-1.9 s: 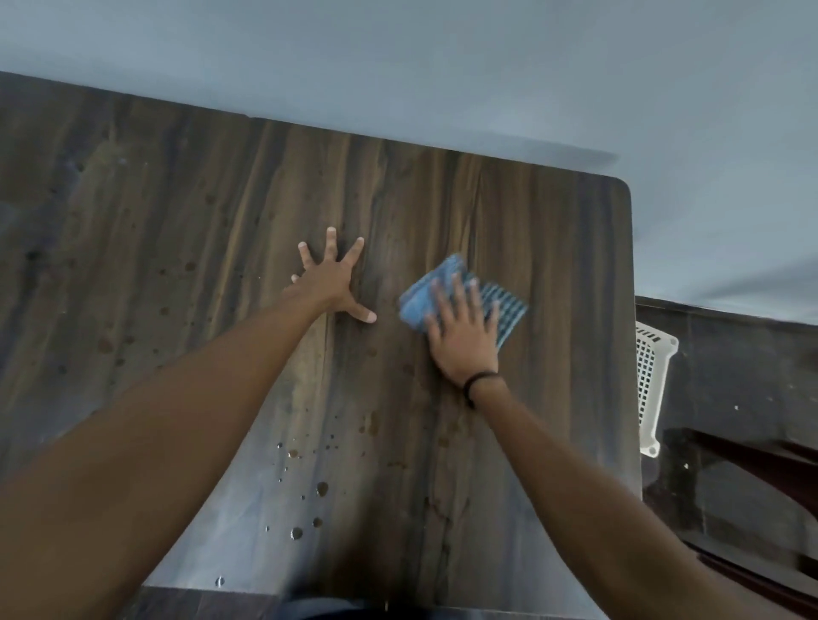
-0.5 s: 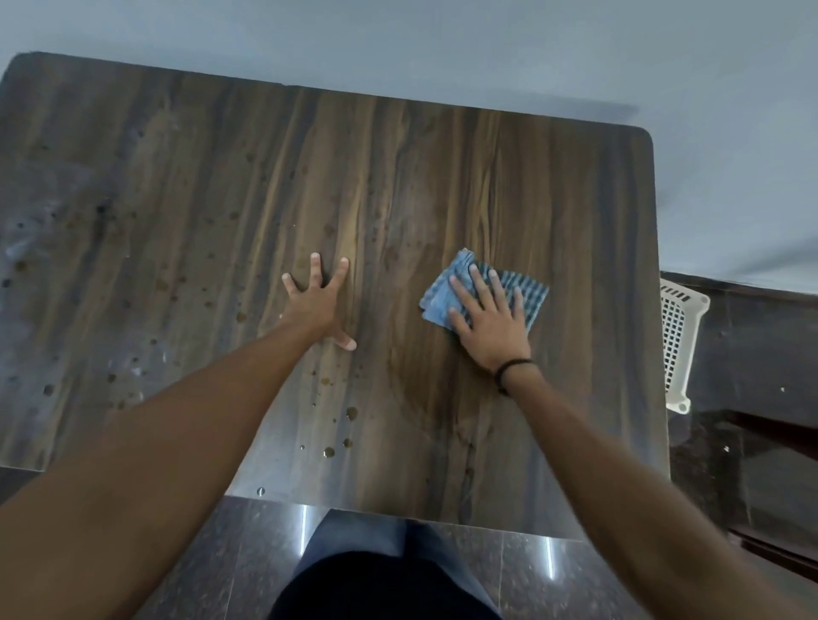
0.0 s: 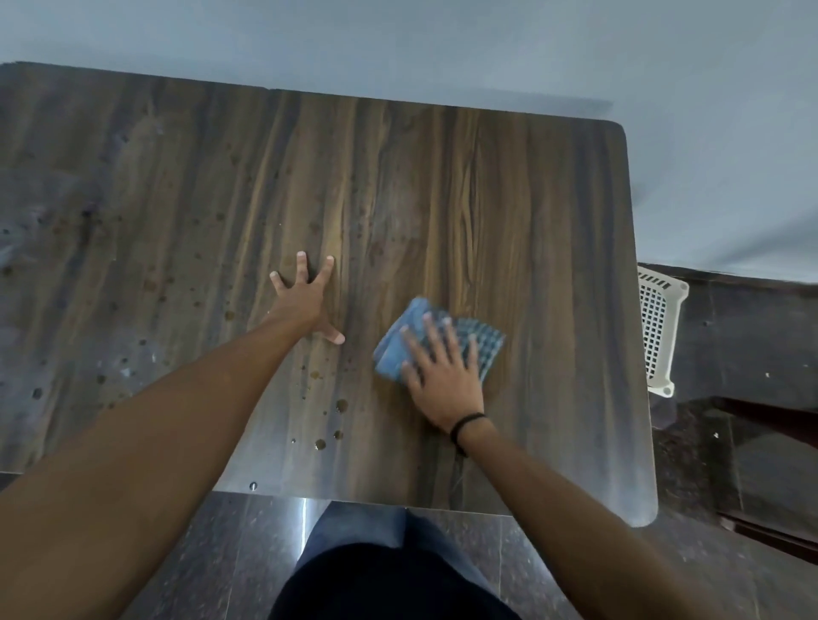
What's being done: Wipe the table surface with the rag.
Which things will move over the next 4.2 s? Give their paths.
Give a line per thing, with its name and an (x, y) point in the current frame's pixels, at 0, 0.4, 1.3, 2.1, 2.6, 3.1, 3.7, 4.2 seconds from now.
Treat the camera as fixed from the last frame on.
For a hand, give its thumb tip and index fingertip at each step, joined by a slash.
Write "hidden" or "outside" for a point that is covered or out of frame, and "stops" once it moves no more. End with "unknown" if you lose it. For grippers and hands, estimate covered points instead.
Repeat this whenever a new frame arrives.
blue checkered rag: (437, 343) (446, 360) (408, 425) (397, 403) (400, 435) (393, 417) (366, 417) (372, 390)
left hand: (343, 345)/(328, 259) (339, 393)/(325, 306) (335, 392)/(317, 308) (324, 397)/(308, 311) (324, 397)/(306, 315) (299, 385)/(280, 305) stops
right hand: (407, 364)/(408, 328) (412, 380)/(415, 343) (379, 449)/(375, 408) (370, 430)/(360, 393) (386, 471)/(365, 438) (368, 449)/(357, 411) (342, 454)/(327, 418) (358, 426)/(340, 393)

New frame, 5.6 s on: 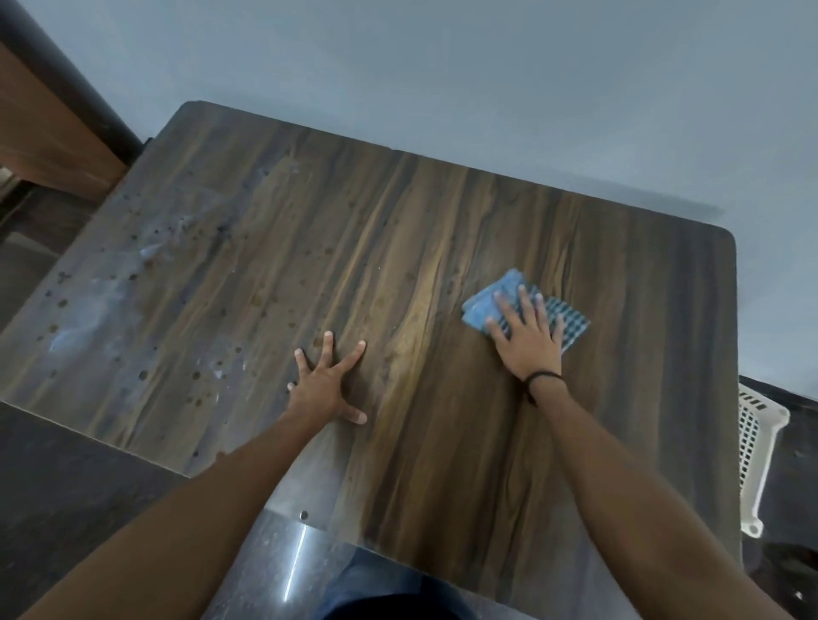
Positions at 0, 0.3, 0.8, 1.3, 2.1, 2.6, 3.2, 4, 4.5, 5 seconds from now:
blue checkered rag: (524, 312) (471, 344) (521, 284) (530, 258) (532, 243) (506, 231) (518, 230) (496, 219) (503, 212) (500, 210)
left hand: (360, 425)/(362, 344) (361, 425)/(362, 342) (361, 421)/(359, 341) (361, 419)/(360, 342) (400, 314)/(385, 243) stops
right hand: (492, 322)/(502, 295) (449, 365)/(441, 334) (488, 296)/(494, 270) (496, 252)/(514, 237) (498, 239)/(515, 223) (471, 231)/(484, 213) (491, 241)/(495, 220) (469, 230)/(475, 211) (474, 222)/(484, 202) (470, 218)/(482, 199)

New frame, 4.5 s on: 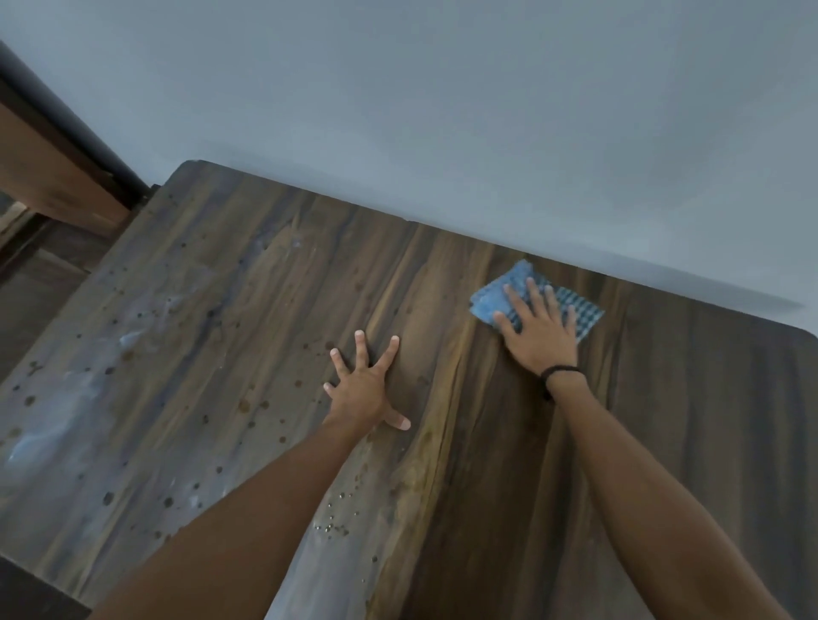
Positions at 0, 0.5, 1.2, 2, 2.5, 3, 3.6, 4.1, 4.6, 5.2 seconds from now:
blue checkered rag: (536, 304) (532, 302) (496, 272) (523, 290) (483, 329) (470, 347) (426, 406) (456, 419) (450, 363) (389, 472)
left hand: (407, 431)/(395, 336) (406, 430)/(396, 336) (405, 431)/(395, 337) (405, 430)/(395, 338) (336, 467)/(328, 368) (326, 478)/(325, 374) (326, 478)/(327, 374) (327, 479)/(327, 374) (325, 479)/(325, 373) (288, 502)/(318, 399)
right hand: (500, 315)/(512, 288) (496, 311)/(509, 285) (460, 280)/(470, 256) (487, 292)/(504, 270) (442, 336)/(455, 306) (429, 356)/(443, 326) (407, 438)/(395, 399) (425, 445)/(426, 403) (412, 373)/(428, 341) (359, 502)/(363, 454)

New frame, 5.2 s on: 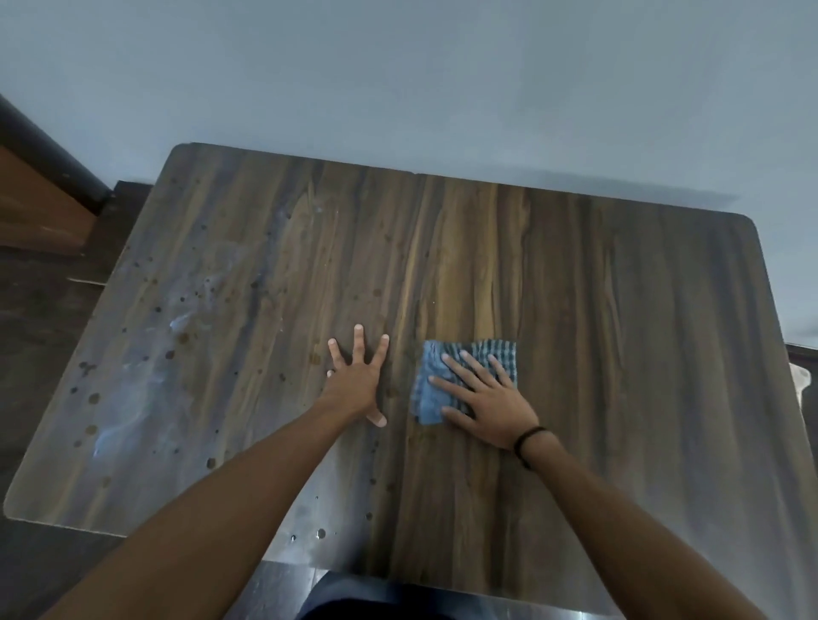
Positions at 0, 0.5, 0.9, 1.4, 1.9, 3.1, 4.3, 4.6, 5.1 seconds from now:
blue checkered rag: (464, 378) (508, 397) (497, 430) (508, 442) (469, 506) (476, 468) (473, 446) (454, 476) (409, 509)
left hand: (381, 425)/(382, 338) (377, 439)/(383, 345) (363, 448)/(375, 355) (364, 448)/(377, 354) (362, 450)/(378, 355) (346, 417)/(359, 329) stops
right hand: (446, 407)/(436, 371) (480, 418)/(480, 382) (473, 455)/(469, 416) (473, 452)/(488, 416) (427, 502)/(453, 468) (434, 444)/(466, 425) (429, 445)/(453, 416) (417, 484)/(438, 451) (368, 510)/(397, 480)

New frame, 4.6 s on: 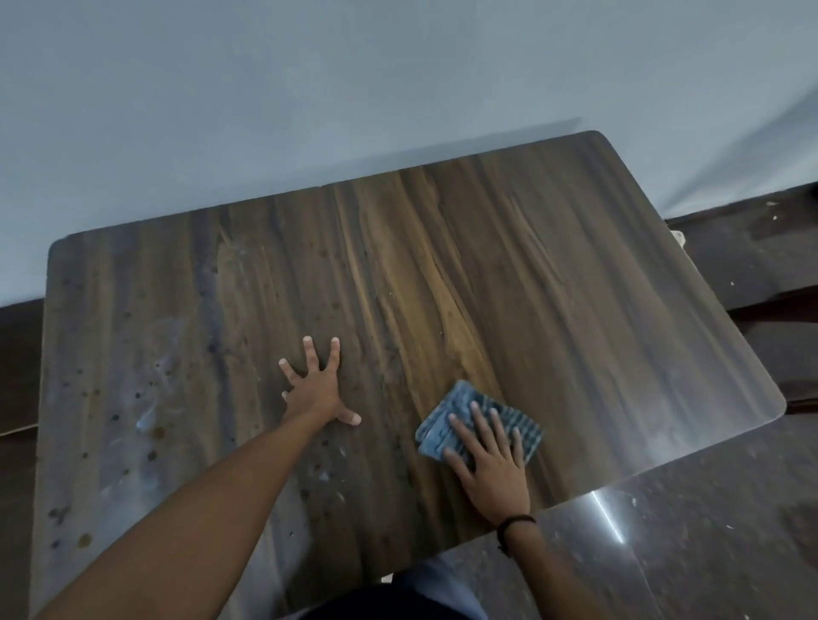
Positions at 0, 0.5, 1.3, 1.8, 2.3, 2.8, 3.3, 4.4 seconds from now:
blue checkered rag: (478, 427) (454, 475) (432, 487) (434, 463) (434, 428) (441, 398) (451, 456) (441, 402)
left hand: (360, 426)/(336, 340) (359, 424)/(334, 339) (360, 426)/(336, 339) (335, 396)/(312, 312) stops
right hand: (452, 450)/(455, 415) (419, 495)/(432, 458) (414, 521)/(412, 478) (405, 477)/(399, 447) (406, 446)/(408, 405) (413, 408)/(421, 372) (420, 459)/(437, 422) (412, 408)/(423, 374)

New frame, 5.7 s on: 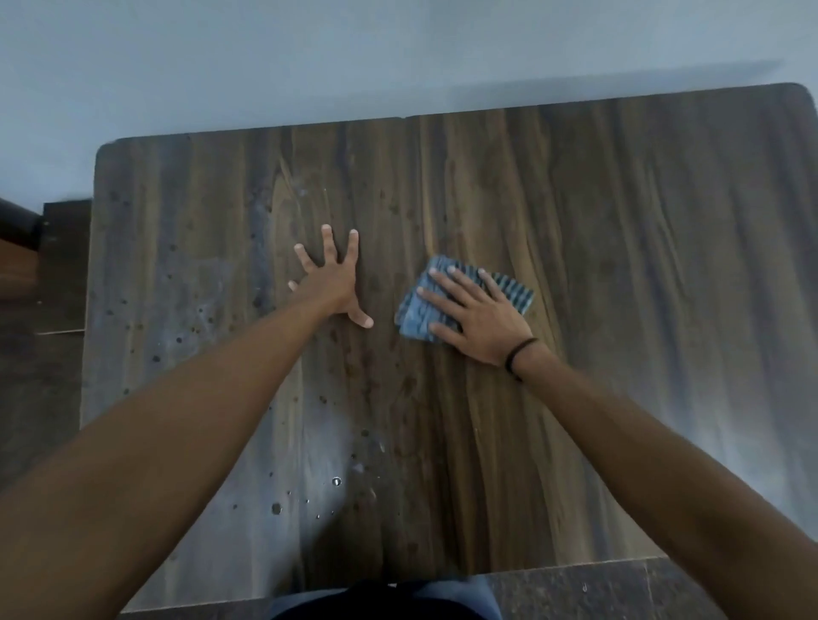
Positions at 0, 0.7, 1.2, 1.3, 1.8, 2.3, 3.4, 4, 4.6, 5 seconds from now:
blue checkered rag: (463, 300) (459, 239) (458, 200) (484, 178) (497, 159) (443, 178) (418, 187) (420, 267) (389, 174) (409, 209)
left hand: (371, 331)/(353, 234) (369, 329)/(353, 230) (370, 329)/(352, 229) (370, 329)/(352, 229) (370, 328)/(354, 229) (369, 328)/(354, 228) (370, 329)/(355, 229) (310, 322)/(275, 233) stops
right hand: (435, 325)/(426, 287) (433, 267)/(421, 232) (430, 223)/(424, 190) (448, 179)/(457, 149) (460, 160)/(473, 132) (409, 187)/(416, 157) (388, 194)/(392, 164) (388, 278)/(393, 242) (355, 172)/(369, 144) (374, 204)/(393, 174)

